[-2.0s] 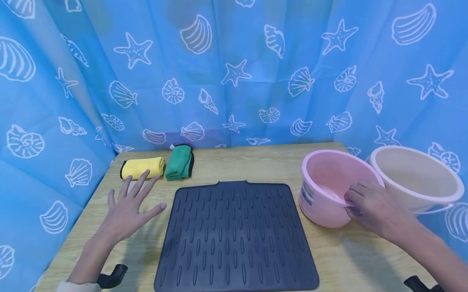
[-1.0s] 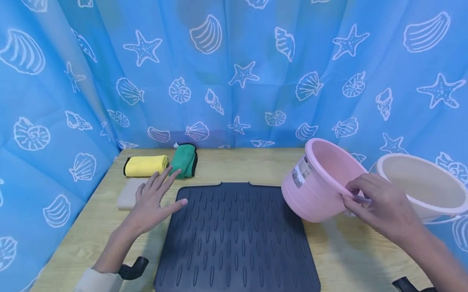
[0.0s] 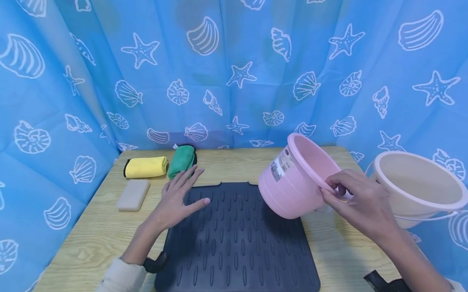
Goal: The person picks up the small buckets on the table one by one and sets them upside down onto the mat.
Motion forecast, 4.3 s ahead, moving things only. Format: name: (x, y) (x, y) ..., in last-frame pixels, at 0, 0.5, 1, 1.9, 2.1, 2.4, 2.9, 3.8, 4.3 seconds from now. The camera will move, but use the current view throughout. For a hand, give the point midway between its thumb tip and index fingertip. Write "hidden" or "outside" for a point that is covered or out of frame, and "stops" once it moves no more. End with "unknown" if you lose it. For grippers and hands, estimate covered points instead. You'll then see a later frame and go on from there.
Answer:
small pink bucket: (299, 177) (286, 179) (273, 181) (257, 183) (253, 183) (245, 184) (241, 185) (228, 182) (214, 184)
right hand: (325, 187) (316, 189) (305, 189) (290, 191) (287, 191) (279, 192) (275, 195) (268, 198) (276, 203)

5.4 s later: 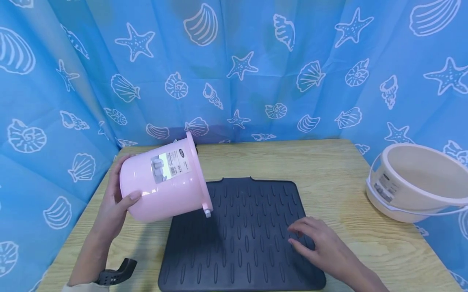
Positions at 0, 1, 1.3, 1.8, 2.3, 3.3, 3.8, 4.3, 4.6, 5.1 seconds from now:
small pink bucket: (166, 179) (131, 179) (129, 180) (126, 181) (127, 178) (169, 182) (182, 184) (193, 186) (198, 186) (200, 188)
left hand: (145, 171) (112, 170) (110, 170) (109, 168) (114, 162) (165, 163) (179, 162) (195, 164) (203, 162) (212, 162)
right hand: (290, 234) (291, 254) (290, 258) (290, 261) stops

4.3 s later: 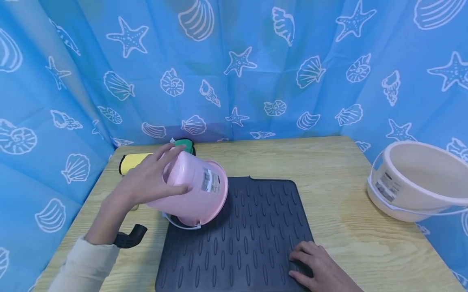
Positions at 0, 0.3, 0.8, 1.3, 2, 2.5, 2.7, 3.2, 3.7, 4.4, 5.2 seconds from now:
small pink bucket: (190, 187) (195, 188) (197, 189) (199, 188) stops
left hand: (192, 164) (200, 163) (210, 162) unknown
right hand: (288, 263) (288, 263) (289, 263) (289, 263) (289, 262) (289, 262) (288, 262) (289, 262) (288, 263) (289, 263) (299, 242)

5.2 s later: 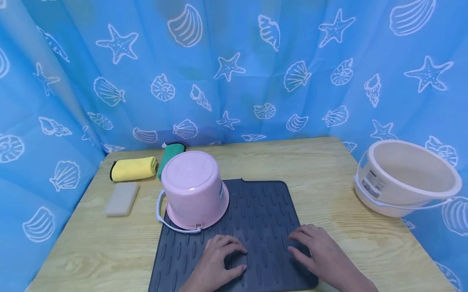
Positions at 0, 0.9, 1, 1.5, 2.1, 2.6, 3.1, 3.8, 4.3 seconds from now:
small beige bucket: (407, 178) (407, 178) (407, 178) (407, 178) (405, 178) (393, 175) (372, 172) (338, 172) (323, 173)
right hand: (290, 240) (356, 180) (363, 177) (385, 177) (394, 182) (389, 181) (373, 180) (353, 178) (343, 177)

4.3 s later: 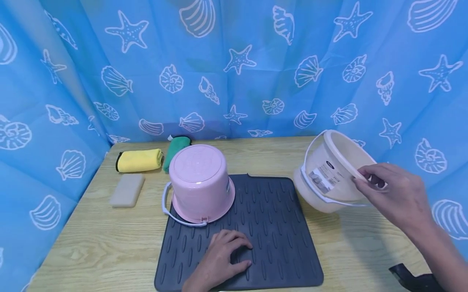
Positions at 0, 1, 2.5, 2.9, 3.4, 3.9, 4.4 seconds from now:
small beige bucket: (336, 172) (309, 170) (303, 164) (302, 162) (299, 163) (295, 163) (292, 164)
left hand: (255, 252) (255, 251) (261, 198) (264, 177) (268, 169) (270, 168) (269, 165)
right hand: (355, 177) (338, 170) (336, 163) (335, 161) (334, 161) (331, 161) (328, 163)

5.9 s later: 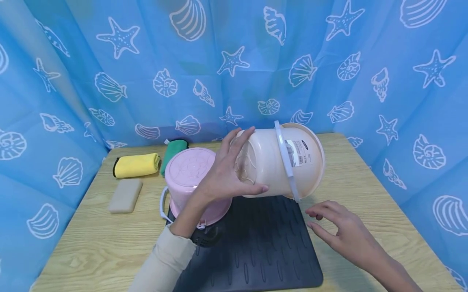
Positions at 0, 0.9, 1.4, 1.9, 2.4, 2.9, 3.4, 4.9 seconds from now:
small beige bucket: (279, 161) (275, 165) (271, 166) (268, 169) (266, 170) (267, 171) (268, 175) (265, 177)
left hand: (262, 157) (265, 156) (264, 154) (264, 154) (267, 154) (272, 155) (275, 156) (276, 158)
right hand: (307, 217) (287, 249) (285, 257) stops

